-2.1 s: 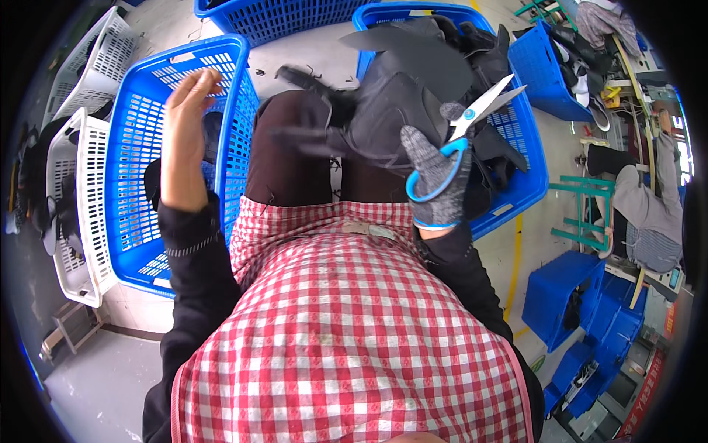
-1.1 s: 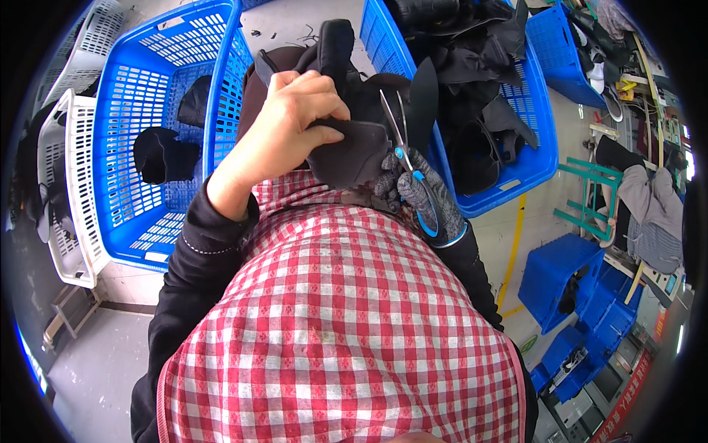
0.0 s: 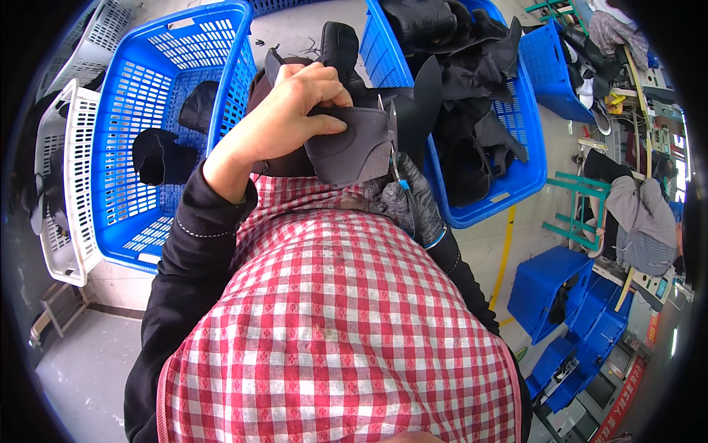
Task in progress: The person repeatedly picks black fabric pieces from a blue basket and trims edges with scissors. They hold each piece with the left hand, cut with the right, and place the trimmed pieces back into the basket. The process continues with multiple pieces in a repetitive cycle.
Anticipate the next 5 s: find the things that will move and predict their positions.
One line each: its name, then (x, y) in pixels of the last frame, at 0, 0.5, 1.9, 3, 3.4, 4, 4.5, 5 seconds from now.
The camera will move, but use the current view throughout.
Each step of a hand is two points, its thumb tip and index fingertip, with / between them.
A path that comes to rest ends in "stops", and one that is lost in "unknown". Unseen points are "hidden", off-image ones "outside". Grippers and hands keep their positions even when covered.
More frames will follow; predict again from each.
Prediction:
blue-handled scissors: (395, 162) (394, 159) (403, 121) (404, 135) stops
black fabric shoe upper: (356, 120) (355, 116) (336, 113) (335, 115) (336, 111) stops
left hand: (337, 125)/(342, 110) (337, 122)/(338, 105) (312, 97)/(307, 82) (306, 87)/(298, 78) (307, 86)/(297, 77) (307, 86)/(295, 77) (308, 85)/(297, 75) (309, 97)/(306, 82)
right hand: (381, 186)/(374, 159) (379, 183)/(373, 159) (396, 129)/(384, 125) (401, 138)/(384, 136) stops

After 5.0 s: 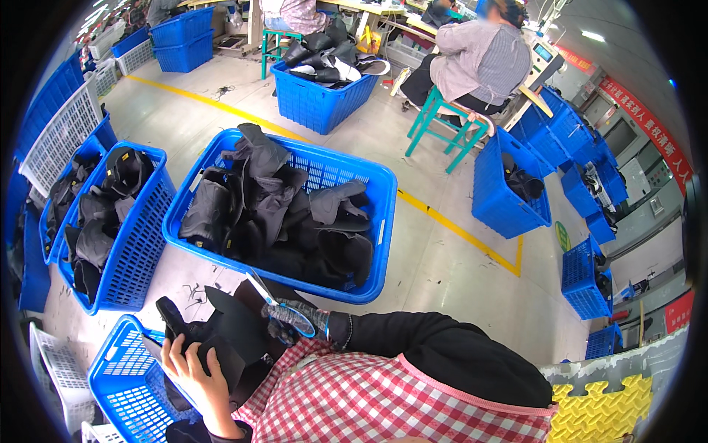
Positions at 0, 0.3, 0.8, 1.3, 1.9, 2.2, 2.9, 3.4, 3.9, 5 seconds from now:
blue-handled scissors: (273, 302) (274, 303) (244, 329) (238, 332) (235, 338) (240, 349) (237, 338) (241, 338) (255, 337) (251, 329)
black fabric shoe upper: (227, 341) (228, 343) (208, 345) (209, 346) (216, 344) (211, 348) (209, 351) (212, 354) (214, 359) (211, 353)
left hand: (208, 353)/(197, 349) (218, 355)/(201, 340) (202, 340)/(191, 339) (208, 339)/(197, 337) (202, 355)/(192, 353) (189, 355)/(182, 354) (207, 342)/(183, 342) (209, 343)/(186, 343) (215, 351)/(171, 326) (224, 345)/(165, 324)
right hand: (273, 310)/(266, 316) (270, 308)/(265, 316) (253, 347)/(241, 341) (246, 352)/(235, 339) (240, 337)/(234, 342) (241, 342)/(238, 356) (247, 355)/(231, 343) (255, 354)/(241, 347) (266, 350)/(256, 345) (263, 345)/(250, 336)

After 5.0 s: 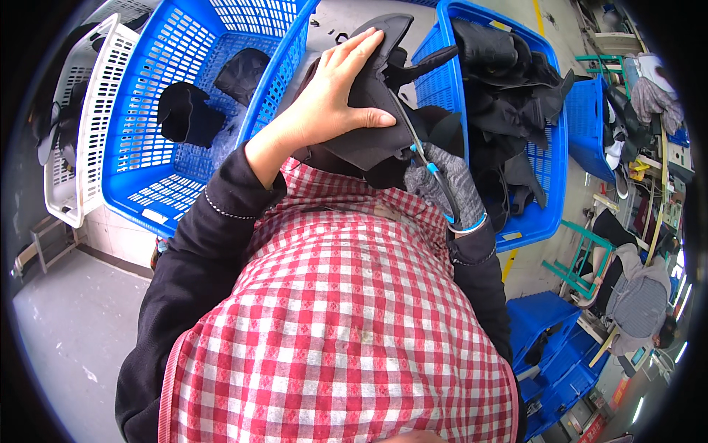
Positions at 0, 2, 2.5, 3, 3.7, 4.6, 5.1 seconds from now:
blue-handled scissors: (417, 150) (454, 142) (420, 113) (409, 181) (415, 173) (394, 174) (392, 174)
black fabric shoe upper: (374, 111) (377, 100) (356, 112) (375, 71) (383, 86) (368, 87) (365, 81)
left hand: (393, 125)/(384, 34) (387, 131)/(374, 47) (305, 130)/(324, 123) (371, 44)/(365, 20) (382, 54)/(381, 31) (367, 58)/(379, 37) (361, 50)/(369, 28)
right hand: (407, 173)/(404, 148) (456, 137)/(437, 137) (382, 151)/(399, 117) (425, 182)/(394, 180) (415, 191)/(400, 181) (393, 198)/(381, 177) (400, 195)/(379, 181)

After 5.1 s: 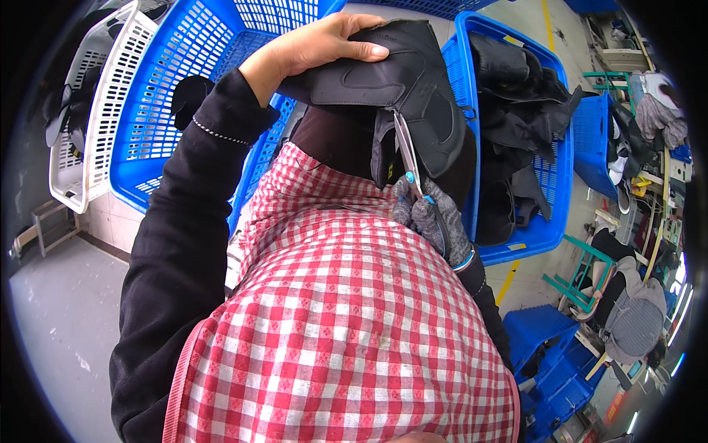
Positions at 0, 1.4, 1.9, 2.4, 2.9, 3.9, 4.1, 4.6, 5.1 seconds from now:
blue-handled scissors: (412, 177) (413, 171) (411, 169) (418, 187) (501, 168) (534, 167) (521, 162) (511, 171) (503, 157)
black fabric shoe upper: (389, 86) (390, 85) (390, 85) (382, 67) (373, 40) (438, 122) (428, 126) (420, 121) (415, 129)
left hand: (390, 56)/(395, 36) (388, 57)/(392, 34) (387, 56)/(392, 38) (370, 36)/(373, 23) (338, 12)/(341, 10) (320, 40)/(317, 26) (387, 62)/(403, 52) (414, 221)/(427, 201) (442, 236)/(462, 194)
right hand: (420, 198)/(397, 184) (418, 190)/(402, 173) (406, 196)/(399, 175) (410, 211)/(414, 177) (471, 183)/(478, 160) (483, 179)/(510, 154) (474, 180)/(501, 153) (470, 184)/(490, 158) (477, 188)/(481, 158)

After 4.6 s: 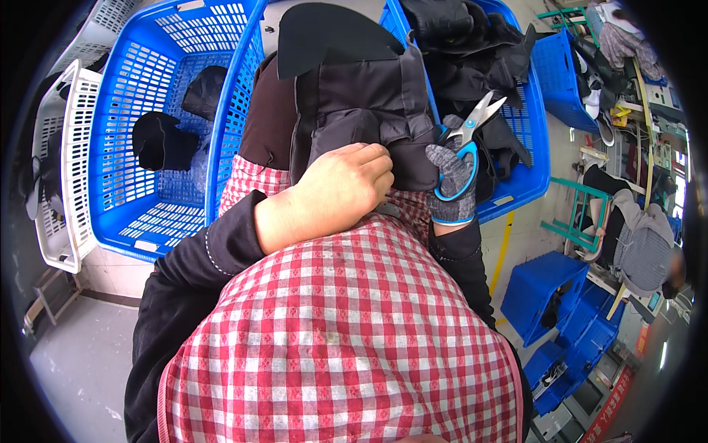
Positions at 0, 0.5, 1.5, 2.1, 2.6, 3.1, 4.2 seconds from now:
blue-handled scissors: (469, 126) (457, 113) (459, 141) (463, 142) (466, 143) (458, 167) (461, 143)
black fabric shoe upper: (356, 100) (350, 109) (378, 128) (377, 126) (380, 131) (386, 127) (364, 138)
left hand: (373, 203)/(381, 180) (400, 213)/(414, 163) (429, 104)/(422, 111) (430, 116)/(422, 119) (427, 109)/(414, 112) (414, 99)/(419, 81) (421, 185)/(405, 156)
right hand: (427, 150)/(443, 117) (435, 152)/(434, 120) (468, 148)/(468, 129) (466, 145)/(472, 134) (459, 137)/(464, 124) (424, 141)/(426, 125) (474, 165)/(471, 131)

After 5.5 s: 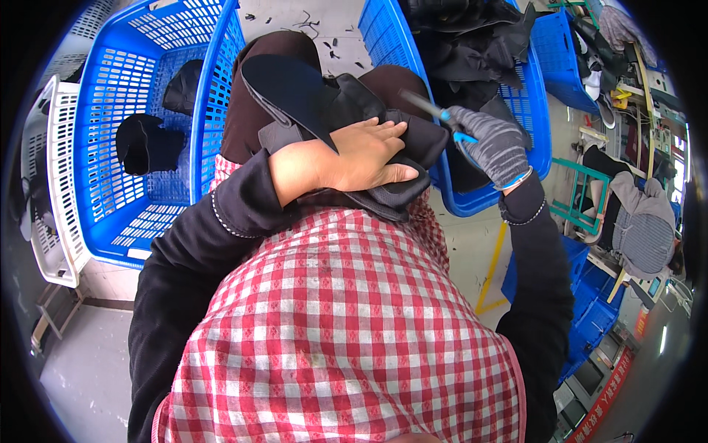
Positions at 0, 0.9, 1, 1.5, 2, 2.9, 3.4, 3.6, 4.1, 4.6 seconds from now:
blue-handled scissors: (445, 116) (522, 130) (522, 134) (510, 123) (505, 125) (532, 166) (522, 158) (587, 170) (379, 147) (563, 92)
black fabric shoe upper: (348, 120) outside outside outside outside (121, 74) (125, 104) stops
black fabric shoe upper: hidden hidden hidden hidden hidden (475, 157) (483, 158) (524, 133) (385, 46) (308, 16)
left hand: (408, 179)/(397, 143) (326, 91)/(293, 29) (320, 86)/(292, 25) (318, 92)/(307, 44) (313, 96)/(305, 49) (96, 125)/(84, 117) (247, 67)/(251, 50) (326, 66)/(337, 33) (220, 105)/(223, 61) (238, 52)/(228, 24)
right hand: (459, 131)/(455, 104) (453, 105)/(502, 101) (449, 111)/(499, 105) (427, 115)/(505, 105) (410, 125)/(495, 100) (509, 155)/(524, 157) (523, 155)/(530, 149) (567, 158)/(576, 144) (415, 85)/(388, 72) (504, 90)/(527, 69)

